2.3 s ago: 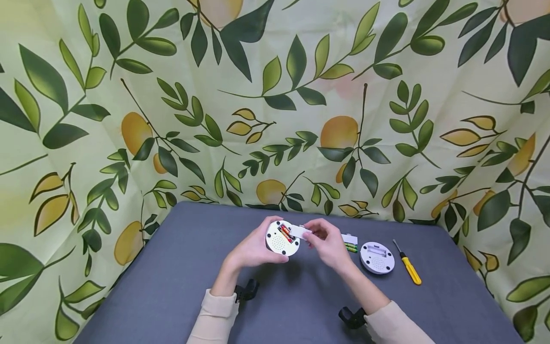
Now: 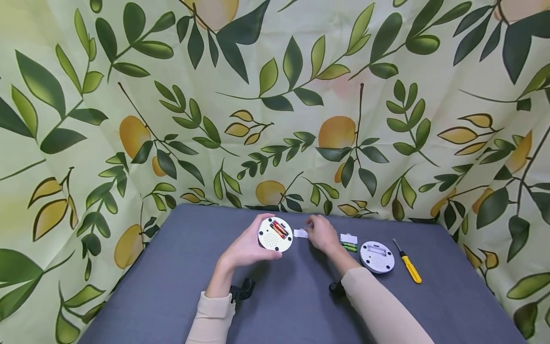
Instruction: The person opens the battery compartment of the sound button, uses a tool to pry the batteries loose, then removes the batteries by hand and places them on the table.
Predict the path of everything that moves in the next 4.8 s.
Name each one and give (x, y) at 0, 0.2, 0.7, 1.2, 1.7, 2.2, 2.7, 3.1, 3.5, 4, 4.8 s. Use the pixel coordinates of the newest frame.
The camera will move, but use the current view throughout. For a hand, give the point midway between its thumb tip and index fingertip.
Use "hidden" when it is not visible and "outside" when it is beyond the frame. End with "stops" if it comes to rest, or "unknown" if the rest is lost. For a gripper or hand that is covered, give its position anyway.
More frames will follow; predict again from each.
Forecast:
yellow-handled screwdriver: (408, 263) (408, 263) (408, 263) (408, 263) (408, 263) (408, 263) (408, 263) (408, 263) (409, 263) (416, 261) (410, 243)
right hand: (309, 228) (312, 228) (322, 237) (342, 260) (375, 265) (408, 266) (421, 266) (419, 271) (421, 274) (429, 265) (426, 244)

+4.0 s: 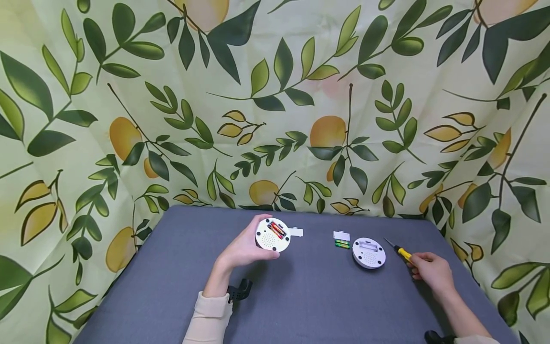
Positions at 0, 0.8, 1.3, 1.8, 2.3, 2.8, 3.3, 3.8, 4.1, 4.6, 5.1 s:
round white sound button: (273, 235) (274, 236) (274, 236) (275, 237) (275, 237) (276, 237) (277, 238) (280, 242) (282, 245) (281, 248) (272, 241)
yellow-handled screwdriver: (406, 255) (399, 237) (380, 235) (365, 230) (352, 226) (334, 224) (323, 228) (321, 232) (324, 235) (322, 237) (317, 236)
red and orange battery: (278, 228) (278, 229) (279, 230) (280, 230) (281, 230) (282, 232) (283, 233) (287, 236) (289, 239) (288, 242) (279, 235)
red and orange battery: (275, 231) (275, 232) (276, 232) (277, 233) (279, 233) (279, 235) (280, 236) (285, 239) (286, 242) (286, 245) (276, 238)
left hand: (278, 237) (278, 237) (279, 238) (279, 239) (279, 239) (280, 240) (281, 241) (286, 245) (288, 248) (287, 251) (276, 244)
right hand: (419, 260) (415, 239) (399, 232) (384, 227) (371, 221) (354, 218) (342, 220) (333, 224) (330, 228) (327, 233) (323, 239)

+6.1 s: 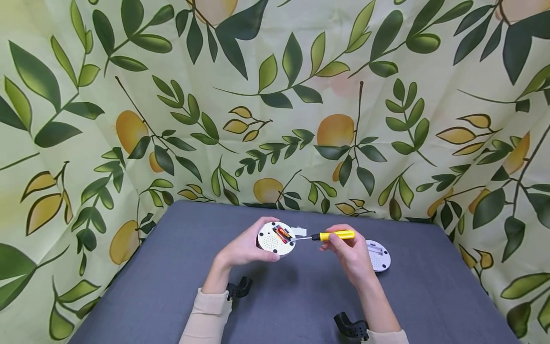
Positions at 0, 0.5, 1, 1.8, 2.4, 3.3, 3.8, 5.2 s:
round white sound button: (277, 239) (278, 240) (280, 241) stops
yellow-handled screwdriver: (324, 237) (326, 234) (317, 224) (309, 217) (308, 217) (310, 216) (310, 217) (327, 234)
red and orange battery: (284, 232) (285, 234) (288, 236) (291, 240) (293, 242) (293, 242) (292, 243) (289, 239)
red and orange battery: (281, 235) (282, 237) (285, 239) (288, 242) (291, 244) (291, 244) (290, 245) (286, 241)
left hand: (281, 241) (282, 242) (285, 243) (288, 246) (290, 249) (290, 249) (290, 251) (286, 247)
right hand: (331, 237) (335, 233) (326, 223) (313, 211) (310, 212) (314, 209) (314, 211) (334, 237)

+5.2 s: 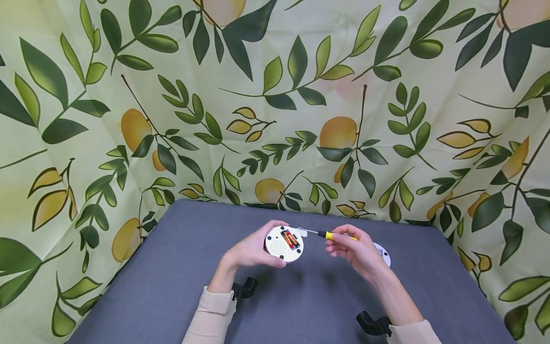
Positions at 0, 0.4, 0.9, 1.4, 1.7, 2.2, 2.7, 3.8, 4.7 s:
yellow-handled screwdriver: (329, 235) (347, 249) (379, 263) (412, 265) (419, 262) (419, 262) (420, 266) hidden (420, 271)
right hand: (336, 237) (352, 251) (385, 265) (418, 268) (427, 264) (429, 266) (429, 276) (414, 251) (361, 240)

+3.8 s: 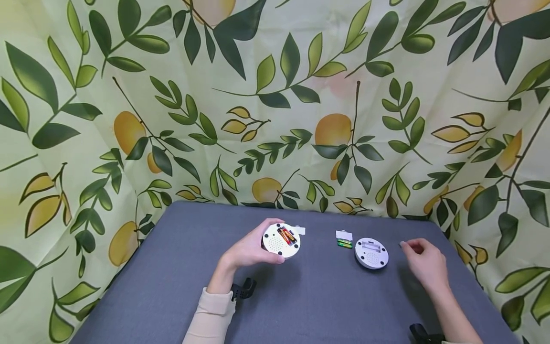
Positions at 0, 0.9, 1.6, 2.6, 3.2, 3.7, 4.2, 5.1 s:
red and orange battery: (289, 235) (289, 234) (290, 235) (290, 236) (292, 232) (292, 229) (298, 226) (301, 233)
right hand: (411, 246) (358, 237) (322, 239) (300, 244) (299, 235) (300, 231) (304, 229) (306, 235)

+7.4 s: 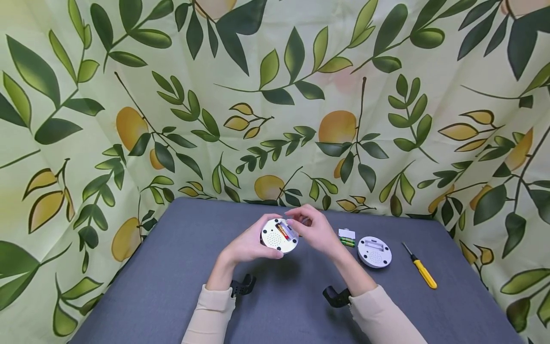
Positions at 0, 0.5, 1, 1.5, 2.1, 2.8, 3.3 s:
red and orange battery: (284, 232) (285, 233) (286, 233) (290, 230) (299, 228) (302, 236) (301, 239)
right hand: (289, 221) (281, 229) (288, 226) (299, 227) (309, 232) (312, 238) (309, 243)

